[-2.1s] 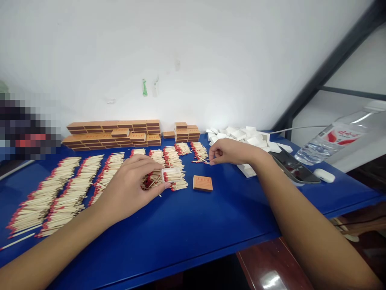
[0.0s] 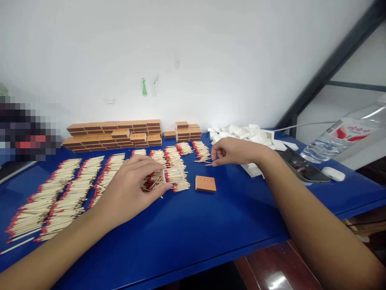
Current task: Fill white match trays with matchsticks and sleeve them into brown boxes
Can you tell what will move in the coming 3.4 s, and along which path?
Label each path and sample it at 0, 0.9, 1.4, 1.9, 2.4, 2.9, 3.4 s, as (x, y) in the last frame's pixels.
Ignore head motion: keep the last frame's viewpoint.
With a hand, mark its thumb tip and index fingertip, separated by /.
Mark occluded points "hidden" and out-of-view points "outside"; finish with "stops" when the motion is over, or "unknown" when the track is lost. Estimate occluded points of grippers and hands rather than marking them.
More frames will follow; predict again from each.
red-tipped matchstick: (209, 164) hidden hidden (216, 182) (210, 177) (198, 169) (172, 171)
right hand: (214, 167)/(218, 164) (187, 158)/(191, 162) (200, 163)/(201, 163) (202, 157)/(205, 158) (217, 183)/(216, 180) (206, 174)/(210, 174) (180, 170)/(185, 173)

